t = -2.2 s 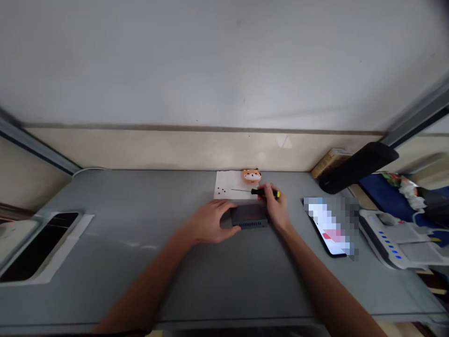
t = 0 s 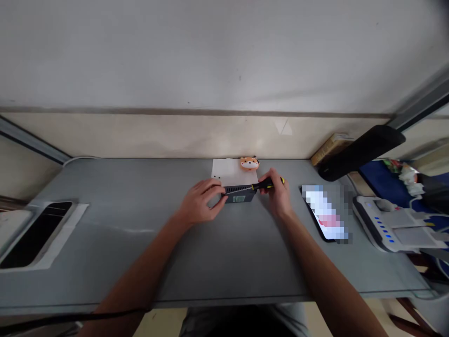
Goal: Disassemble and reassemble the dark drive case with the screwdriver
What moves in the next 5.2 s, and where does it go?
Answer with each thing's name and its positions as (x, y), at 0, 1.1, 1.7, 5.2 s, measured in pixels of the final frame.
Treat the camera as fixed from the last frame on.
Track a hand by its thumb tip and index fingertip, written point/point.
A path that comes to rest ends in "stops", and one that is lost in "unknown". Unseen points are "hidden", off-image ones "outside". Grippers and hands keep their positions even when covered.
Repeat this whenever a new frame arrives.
black and yellow screwdriver: (258, 185) (249, 178) (273, 185) hidden
left hand: (224, 194)/(225, 195) (229, 200)/(242, 191) (234, 198)/(239, 195) (232, 199)/(243, 197)
right hand: (271, 166)/(260, 182) (260, 168)/(248, 176) (290, 162)/(283, 179) unknown

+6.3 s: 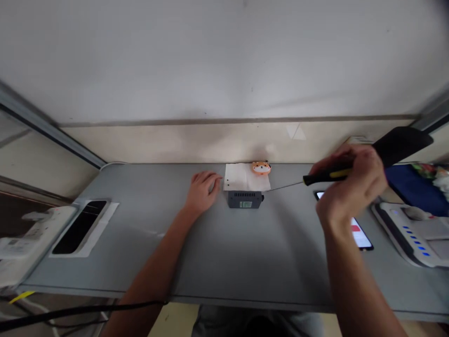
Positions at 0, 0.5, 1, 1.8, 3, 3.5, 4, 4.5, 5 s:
dark drive case: (245, 199) (245, 199) (247, 197) (256, 210) (252, 202) stops
black and yellow screwdriver: (316, 178) (254, 181) (263, 178) (272, 176) (269, 184) (267, 185) (261, 181) (251, 180) (276, 179)
small black screw: (227, 179) (227, 179) (227, 179) (227, 179) (227, 179) (227, 179) (227, 179) (227, 179) (251, 182)
left hand: (218, 180)/(223, 180) (219, 184)/(224, 184) (239, 200)/(238, 192) (244, 202)/(246, 199) (231, 187)/(238, 193) (233, 196)/(241, 195) (237, 196)/(242, 197) (250, 207)/(257, 201) (247, 203)/(254, 198)
right hand: (369, 149)/(333, 161) (267, 168)/(257, 178) (279, 166)/(267, 176) (291, 163)/(279, 175) (285, 170)/(277, 178) (283, 170)/(276, 178) (273, 166)/(266, 177) (258, 172)/(254, 178) (295, 163)/(285, 174)

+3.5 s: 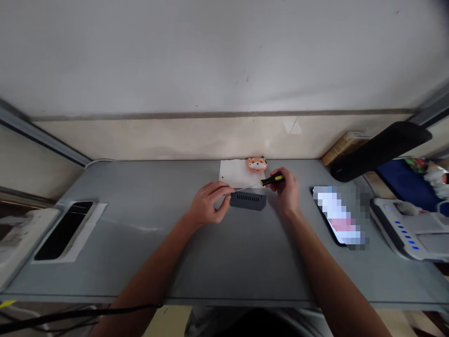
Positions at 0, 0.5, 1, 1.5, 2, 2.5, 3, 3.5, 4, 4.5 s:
black and yellow screwdriver: (263, 183) (256, 179) (247, 178) (272, 176) (280, 182) stops
small black screw: (223, 177) (223, 177) (223, 177) (247, 180) hidden hidden hidden hidden hidden hidden
left hand: (228, 195)/(236, 194) (231, 196)/(237, 196) (245, 206)/(253, 200) (243, 202)/(250, 197) (243, 201)/(252, 194) (242, 202)/(252, 194) (241, 202)/(253, 192) (237, 200)/(247, 189) (244, 202)/(252, 192) (243, 201)/(251, 191)
right hand: (279, 167)/(273, 176) (269, 164)/(262, 175) (254, 170)/(249, 176) (291, 160)/(282, 171) (295, 166)/(291, 174) (294, 166)/(290, 175) (295, 167)/(291, 175) (293, 166)/(288, 175) stops

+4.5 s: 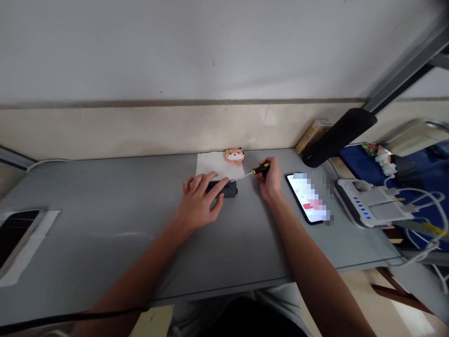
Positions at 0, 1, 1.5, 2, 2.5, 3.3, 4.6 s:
dark drive case: (222, 189) (225, 188) (222, 190) (225, 189) (223, 193) (223, 197) (221, 202)
black and yellow screwdriver: (253, 172) (265, 167) (265, 165) (279, 170) (258, 207) (246, 212) (234, 214)
left hand: (219, 192)/(227, 181) (222, 193)/(233, 183) (206, 181)/(209, 179) (215, 191)/(215, 181) (213, 185)/(213, 188) (213, 187)/(212, 192) (209, 200)/(215, 202)
right hand: (266, 157)/(264, 163) (278, 157)/(276, 163) (283, 153)/(278, 160) (309, 149)/(292, 163) (267, 196)/(261, 209) (256, 198)/(250, 213) (244, 200)/(238, 211)

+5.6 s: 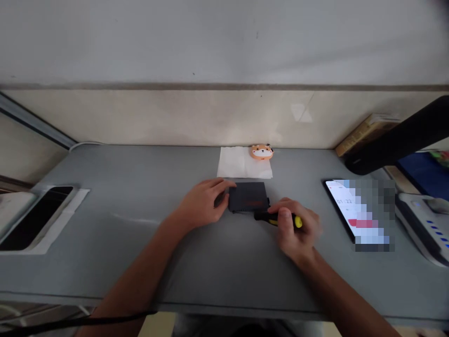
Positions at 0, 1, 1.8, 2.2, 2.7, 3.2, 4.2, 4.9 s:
black and yellow screwdriver: (265, 216) (264, 217) (268, 221) (272, 215) (296, 196) (299, 192) (283, 200) (294, 193)
left hand: (225, 194)/(236, 188) (226, 195)/(239, 193) (226, 193)/(236, 194) (234, 200)/(241, 203) (254, 207)/(252, 202) (251, 201)/(250, 203) (243, 199)/(244, 201) (233, 163)/(232, 166)
right hand: (281, 206)/(271, 219) (278, 213)/(268, 223) (285, 210)/(274, 223) (292, 196)/(278, 210) (324, 176)/(307, 189) (326, 174)/(308, 186) (309, 186)/(291, 198) (324, 178)/(308, 187)

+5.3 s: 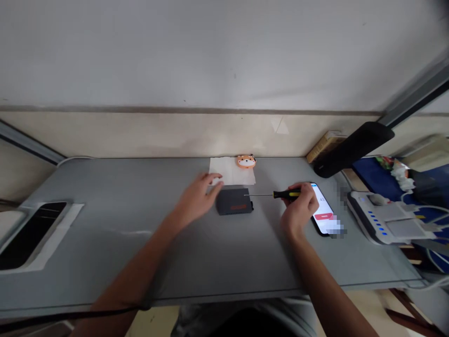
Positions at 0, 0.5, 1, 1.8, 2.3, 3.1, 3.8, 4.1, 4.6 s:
dark drive case: (234, 201) (226, 208) stops
black and yellow screwdriver: (278, 195) (272, 189) (261, 193) (261, 204) (274, 192) (279, 184) (279, 181) (281, 182) (285, 179)
left hand: (222, 185)/(223, 180) (220, 197)/(229, 182) (222, 190)/(229, 185) (234, 209)/(238, 207) (237, 204)/(239, 208) (219, 172)/(220, 174) (236, 158)/(240, 160) (236, 159)/(238, 161) (236, 160)/(238, 163)
right hand: (303, 186)/(290, 192) (287, 174)/(276, 186) (272, 179)/(266, 193) (267, 184)/(264, 201) (292, 171)/(281, 185) (298, 167)/(288, 177) (297, 166)/(287, 176) (300, 167)/(290, 176) (307, 166)/(294, 175)

